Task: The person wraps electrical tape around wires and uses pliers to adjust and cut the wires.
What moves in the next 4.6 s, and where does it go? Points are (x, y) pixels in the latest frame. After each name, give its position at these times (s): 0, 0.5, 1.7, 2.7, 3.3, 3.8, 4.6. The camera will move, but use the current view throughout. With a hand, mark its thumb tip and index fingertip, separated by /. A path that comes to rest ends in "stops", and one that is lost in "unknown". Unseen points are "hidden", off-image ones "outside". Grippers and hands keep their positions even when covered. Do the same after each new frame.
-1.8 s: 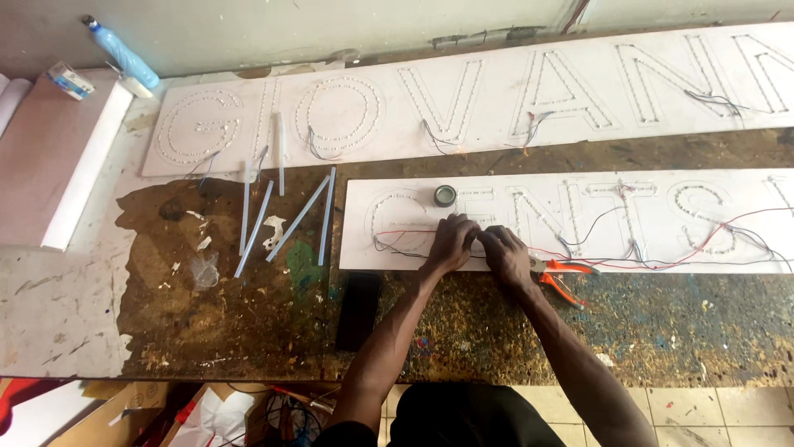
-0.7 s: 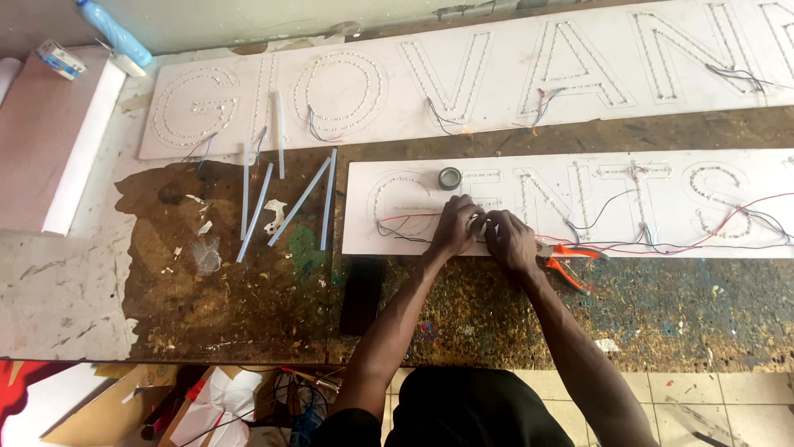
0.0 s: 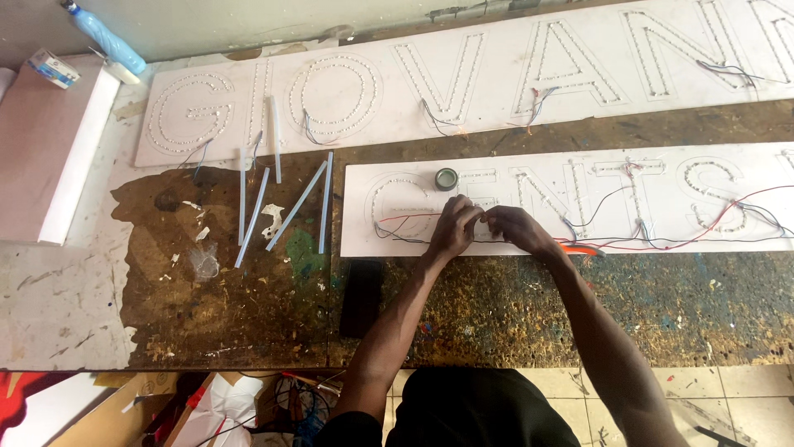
right hand: (498, 221)/(483, 218) (497, 216)/(494, 210) (494, 217)/(491, 217) (491, 210)/(495, 203) (487, 218)/(480, 216) (487, 216)/(485, 221) (483, 214)/(484, 214)

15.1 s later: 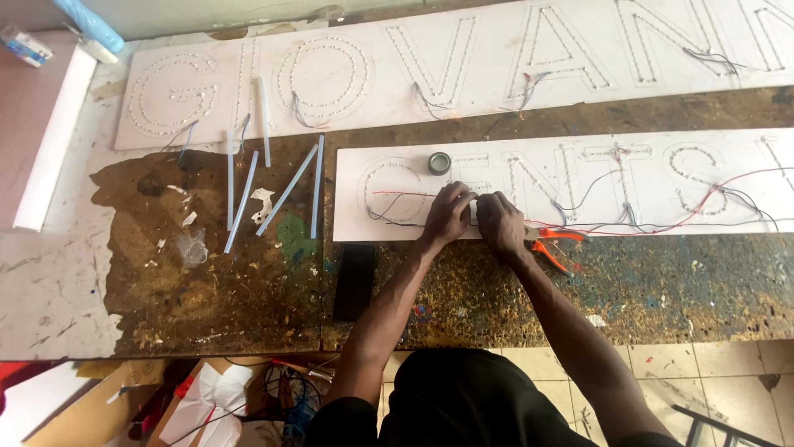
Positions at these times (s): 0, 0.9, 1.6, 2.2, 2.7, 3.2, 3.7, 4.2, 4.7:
left hand: (466, 200)/(477, 201) (470, 196)/(480, 190) (438, 199)/(430, 202) (422, 204)/(422, 206) (422, 204)/(407, 208) (391, 214)/(405, 212) (391, 214)/(394, 215) (394, 222)/(399, 224) (399, 235)/(400, 239)
right hand: (480, 201)/(479, 203) (478, 196)/(478, 198) (479, 205)/(467, 203) (473, 209)/(469, 209) (473, 209)/(469, 209) (472, 213)/(468, 213) (490, 220)/(484, 218) (516, 227)/(497, 218) (508, 238)/(502, 228)

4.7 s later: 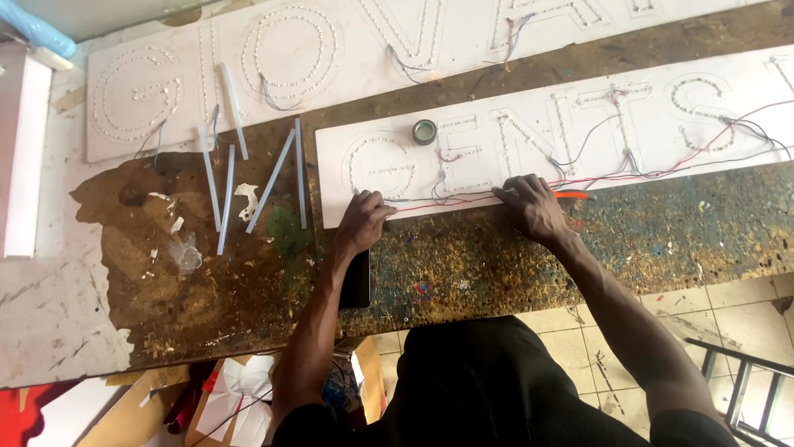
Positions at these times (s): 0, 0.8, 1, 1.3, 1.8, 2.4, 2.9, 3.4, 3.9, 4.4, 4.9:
orange-handled pliers: (562, 196) (562, 196) (562, 196) (562, 196) (565, 209) (591, 211) (597, 213) (594, 214) (710, 198) (582, 205) (598, 194)
long red wire: (574, 181) (576, 183) (579, 182) (581, 181) (581, 182) (587, 185) (590, 182) (588, 186) (590, 180) (586, 182) (594, 185)
left hand: (390, 214)/(391, 218) (459, 208)/(470, 206) (488, 202)/(495, 203) (496, 197)/(496, 199) (494, 200)/(503, 200) (492, 202)/(509, 199) (494, 199)/(508, 199) (495, 200)/(512, 197) (494, 197)/(512, 195) (494, 200)/(502, 204) (493, 205)/(501, 210)
right hand: (504, 202)/(496, 192) (507, 208)/(511, 207) (510, 203)/(510, 203) (517, 197)/(510, 189) (533, 217)/(550, 183) (555, 218)/(557, 187) (556, 223)/(557, 184) (563, 227)/(575, 221) (601, 210)/(604, 215) (536, 205)/(537, 204) (546, 200)/(549, 194)

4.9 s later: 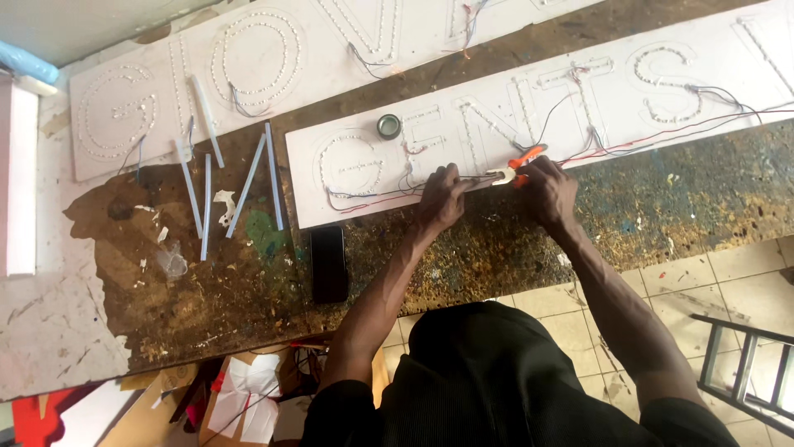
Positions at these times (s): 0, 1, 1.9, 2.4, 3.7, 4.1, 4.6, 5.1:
orange-handled pliers: (517, 169) (538, 167) stops
long red wire: (561, 161) (567, 154) (580, 150) (576, 162) (579, 153) (582, 149) stops
left hand: (462, 190)/(471, 194) (462, 189)/(474, 187) (519, 174)/(512, 176) (510, 178)/(516, 178) (503, 183)/(514, 180) (507, 178)/(515, 172) (488, 177)/(486, 177) (484, 185)/(497, 181)
right hand: (516, 181)/(518, 174) (539, 181)/(542, 171) (542, 177)/(544, 171) (552, 172)/(543, 172) (554, 166)/(548, 164) stops

